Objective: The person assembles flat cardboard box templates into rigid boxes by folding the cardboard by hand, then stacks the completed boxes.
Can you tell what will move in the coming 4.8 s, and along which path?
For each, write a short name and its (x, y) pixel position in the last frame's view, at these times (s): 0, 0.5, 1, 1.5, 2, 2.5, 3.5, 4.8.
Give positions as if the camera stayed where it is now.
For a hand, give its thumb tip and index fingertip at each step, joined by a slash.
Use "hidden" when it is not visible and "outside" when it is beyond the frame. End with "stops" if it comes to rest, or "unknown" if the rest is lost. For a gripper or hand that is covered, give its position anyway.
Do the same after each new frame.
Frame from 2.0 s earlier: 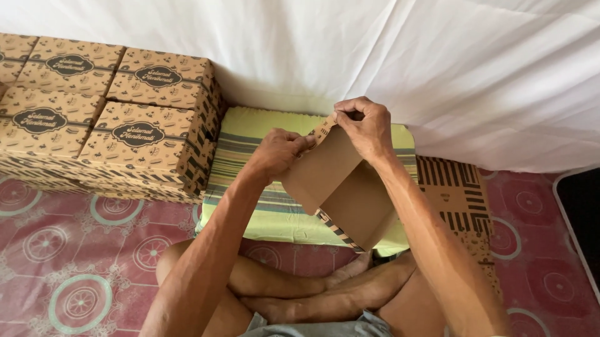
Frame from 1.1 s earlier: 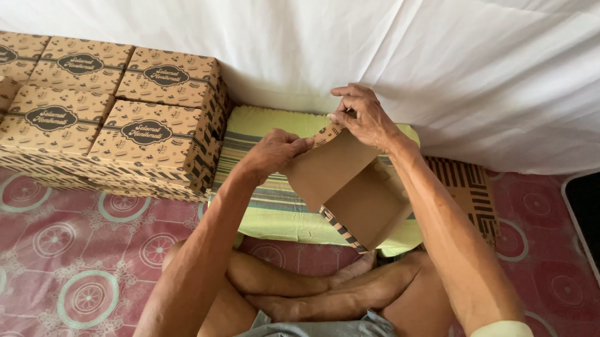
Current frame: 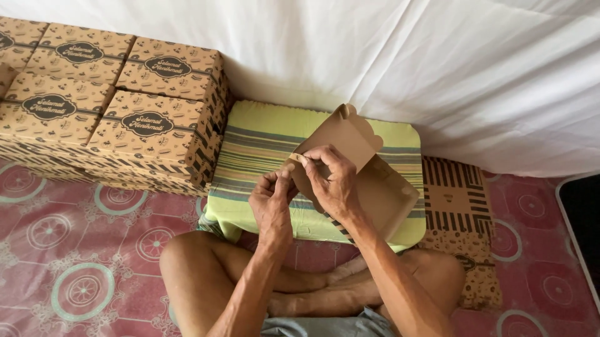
left hand: (286, 172)/(289, 177) (288, 167)/(287, 171) (287, 164)/(287, 171) (294, 162)/(295, 167) (292, 162)/(293, 165) (293, 162)/(293, 168) (289, 159)/(291, 167) (283, 159)/(288, 163)

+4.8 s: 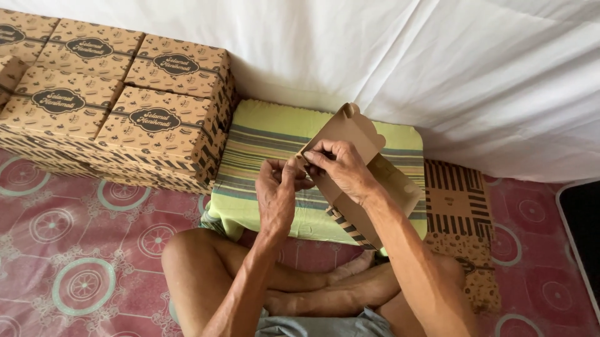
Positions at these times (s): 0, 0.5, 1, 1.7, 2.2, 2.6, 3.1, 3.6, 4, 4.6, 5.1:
printed brown cardboard box: (364, 171) (365, 173) (364, 175) (367, 176) (366, 174) (364, 175) (361, 179) (332, 186) (318, 169) (309, 170) (309, 169)
left hand: (289, 159)/(294, 164) (302, 159)/(299, 181) (305, 159)/(300, 181) (302, 159)/(298, 178) (301, 160)/(295, 178) (301, 161)/(295, 179) (298, 159)/(294, 174) (298, 123)/(289, 130) (294, 100)/(289, 104) (374, 138)/(366, 134) (361, 144)/(358, 145)
right hand: (305, 154)/(305, 162) (303, 154)/(303, 160) (306, 155)/(307, 162) (306, 158)/(304, 163) (306, 159)/(303, 160) (305, 161)/(302, 162) (405, 163)/(413, 160) (363, 222)/(373, 229) (336, 216)/(340, 228) (331, 219)/(332, 231) (383, 158)/(380, 163)

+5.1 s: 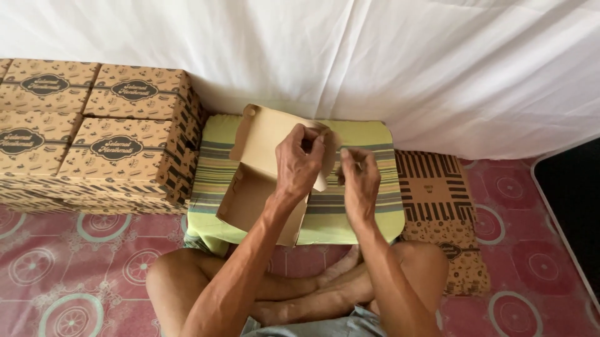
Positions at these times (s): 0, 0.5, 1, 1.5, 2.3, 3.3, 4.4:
printed brown cardboard box: (274, 172) (272, 175) (269, 177) (270, 175) (268, 173) (265, 174) (262, 175)
left hand: (320, 141)/(319, 143) (327, 150)/(329, 143) (321, 154)/(325, 151) (323, 156)/(323, 155) (313, 155)/(314, 157) (312, 158)/(311, 161) (308, 161)/(305, 167)
right hand: (345, 152)/(345, 156) (342, 140)/(335, 145) (333, 150)/(328, 151) (338, 151)/(336, 149) (323, 153)/(323, 152) (324, 157)/(319, 157) (322, 157)/(318, 156)

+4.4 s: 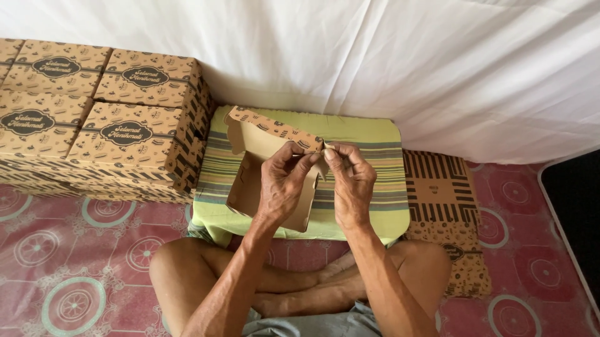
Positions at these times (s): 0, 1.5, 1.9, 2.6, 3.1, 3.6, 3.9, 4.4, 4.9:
printed brown cardboard box: (270, 167) (270, 168) (272, 165) (272, 170) (276, 170) (281, 162) (285, 158) (290, 156) (296, 156)
left hand: (317, 155)/(314, 161) (318, 153)/(316, 159) (313, 149)/(312, 154) (306, 150)/(305, 147) (231, 132)/(218, 116) (236, 118)/(235, 107) (238, 115)/(237, 111) (241, 120)/(240, 114) (248, 111)/(259, 114)
right hand: (331, 152)/(327, 151) (329, 158)/(328, 151) (322, 166)/(319, 151) (328, 151)/(333, 132) (330, 142)/(327, 134) (334, 122)/(329, 120) (332, 113)/(333, 111) (337, 111)/(331, 110) (339, 116)/(335, 105)

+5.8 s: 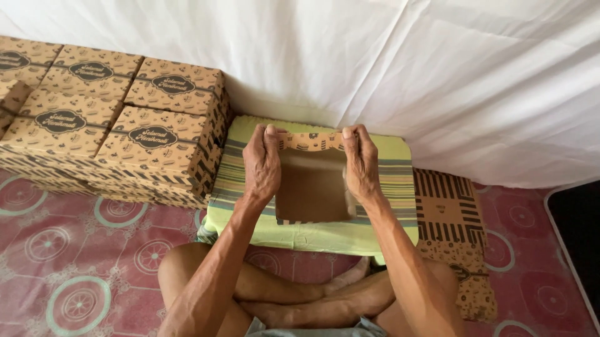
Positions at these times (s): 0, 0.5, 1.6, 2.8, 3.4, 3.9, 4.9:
printed brown cardboard box: (313, 175) (318, 175) (316, 188) stops
left hand: (268, 128)/(284, 135) (296, 131)/(295, 138) (283, 215)/(285, 189) (279, 210)/(287, 191) (280, 208)/(285, 192) (281, 206)/(286, 187) (286, 187)/(276, 207)
right hand: (349, 130)/(339, 134) (363, 130)/(341, 136) (359, 214)/(350, 187) (350, 216)/(349, 202) (350, 215)/(352, 202) (351, 215)/(355, 204) (351, 189)/(356, 207)

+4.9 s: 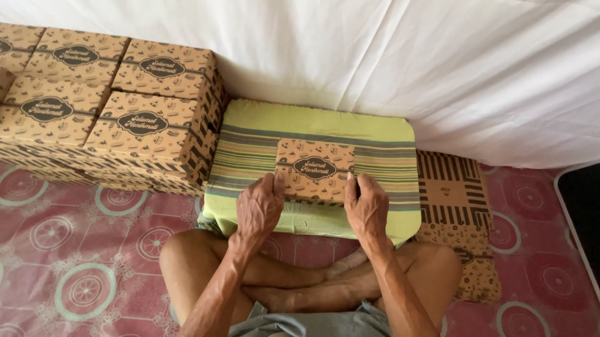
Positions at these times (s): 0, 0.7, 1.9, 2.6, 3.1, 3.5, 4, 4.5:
printed brown cardboard box: (315, 172) (315, 173) (314, 178) (315, 176) (314, 174) (312, 179) (290, 188) (33, 25)
left hand: (282, 176)/(273, 196) (276, 160)/(275, 186) (299, 208)/(280, 169) (285, 204)/(307, 181) (284, 205)/(268, 182) (288, 209)/(271, 188) (270, 221)/(228, 193) (2, 52)/outside
right hand: (350, 176)/(355, 194) (349, 177)/(353, 197) (341, 210)/(345, 196) (347, 209)/(342, 194) (341, 221)/(358, 197) (338, 223)/(357, 200) (312, 272)/(334, 238) (321, 257)/(321, 238)

